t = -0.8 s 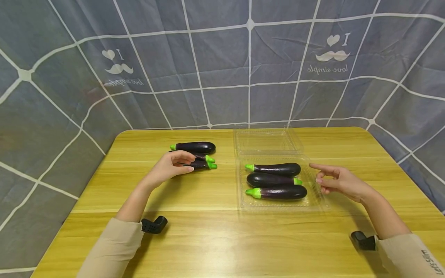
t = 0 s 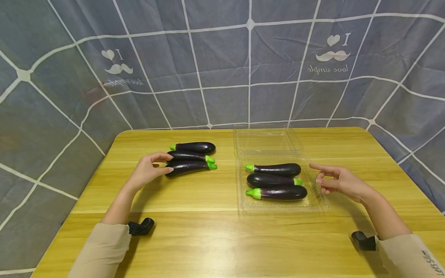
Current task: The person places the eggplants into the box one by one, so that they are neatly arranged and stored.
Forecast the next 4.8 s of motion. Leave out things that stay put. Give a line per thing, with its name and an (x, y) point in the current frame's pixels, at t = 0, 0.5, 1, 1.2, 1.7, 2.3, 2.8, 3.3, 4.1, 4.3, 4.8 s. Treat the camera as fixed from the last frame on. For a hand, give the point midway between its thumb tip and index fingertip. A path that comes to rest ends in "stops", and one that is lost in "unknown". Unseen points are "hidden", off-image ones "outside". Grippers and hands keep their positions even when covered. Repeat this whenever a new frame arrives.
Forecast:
dark purple eggplant: (189, 165) (189, 165) (189, 165) (188, 165) (189, 167) (188, 162) (190, 158) (193, 158) (200, 157) (202, 156) (208, 157)
left hand: (170, 164) (167, 166) (169, 169) (170, 169) (170, 169) (169, 165) (171, 162) (173, 160) (180, 159) (181, 158) (188, 159)

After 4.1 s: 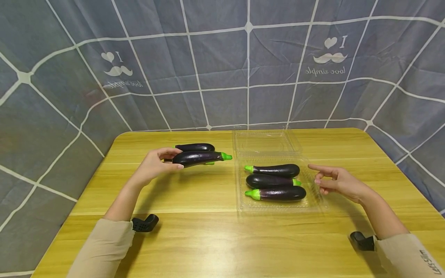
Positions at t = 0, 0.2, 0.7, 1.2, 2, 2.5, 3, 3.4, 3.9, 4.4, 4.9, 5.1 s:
dark purple eggplant: (200, 158) (201, 157) (208, 158) (213, 158) (227, 158) (236, 160) (244, 161) (250, 161) (255, 161) (261, 162) (265, 163) (265, 163)
left hand: (180, 160) (181, 160) (187, 160) (194, 160) (207, 159) (217, 161) (225, 162) (231, 162) (237, 162) (242, 162) (247, 163) (248, 163)

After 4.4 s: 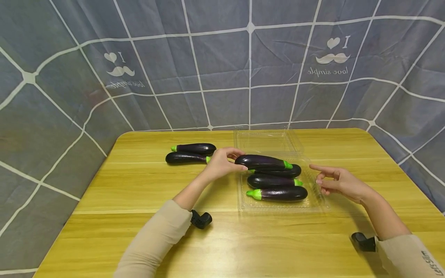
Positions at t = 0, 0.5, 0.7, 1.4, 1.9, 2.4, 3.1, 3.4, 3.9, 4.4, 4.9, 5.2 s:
dark purple eggplant: (262, 162) (266, 163) (267, 164) (269, 165) stops
left hand: (244, 162) (249, 163) (250, 163) (252, 165) (252, 165) (251, 164) (232, 159) (220, 157) (194, 154) (175, 153) (171, 154) (170, 155)

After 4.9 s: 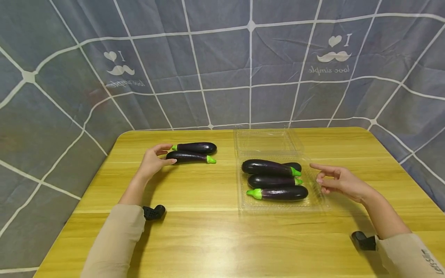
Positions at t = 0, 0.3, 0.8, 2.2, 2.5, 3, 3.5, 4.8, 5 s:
dark purple eggplant: (190, 157) (189, 156) (190, 155) (189, 164) (191, 165) (196, 164) (204, 163) (238, 169) (241, 170)
left hand: (171, 153) (171, 154) (172, 156) (170, 162) (171, 162) (175, 161) (183, 158) (216, 163) (219, 163)

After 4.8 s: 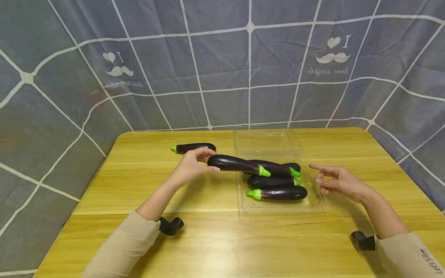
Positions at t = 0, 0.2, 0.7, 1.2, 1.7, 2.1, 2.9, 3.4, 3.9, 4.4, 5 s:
dark purple eggplant: (237, 164) (239, 164) (247, 167) (255, 171) (263, 175) (268, 175) (273, 178) (273, 179) stops
left hand: (215, 162) (218, 163) (225, 166) (233, 170) (242, 175) (249, 175) (255, 177) (257, 179) (257, 181) (257, 182) (257, 186)

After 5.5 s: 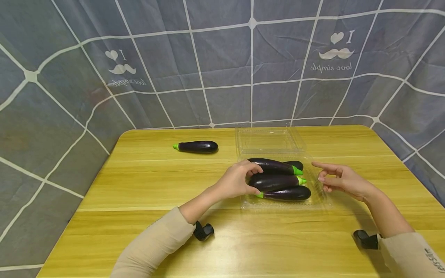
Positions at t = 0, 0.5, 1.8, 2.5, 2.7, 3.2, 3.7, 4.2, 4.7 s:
dark purple eggplant: (197, 147) (197, 147) (197, 147) (197, 147) (196, 146) (196, 147) (198, 149) (203, 150) (214, 154)
left hand: (259, 184) (243, 169) (185, 146) (182, 146) (182, 145) (181, 148) (183, 154) (187, 154) (196, 156)

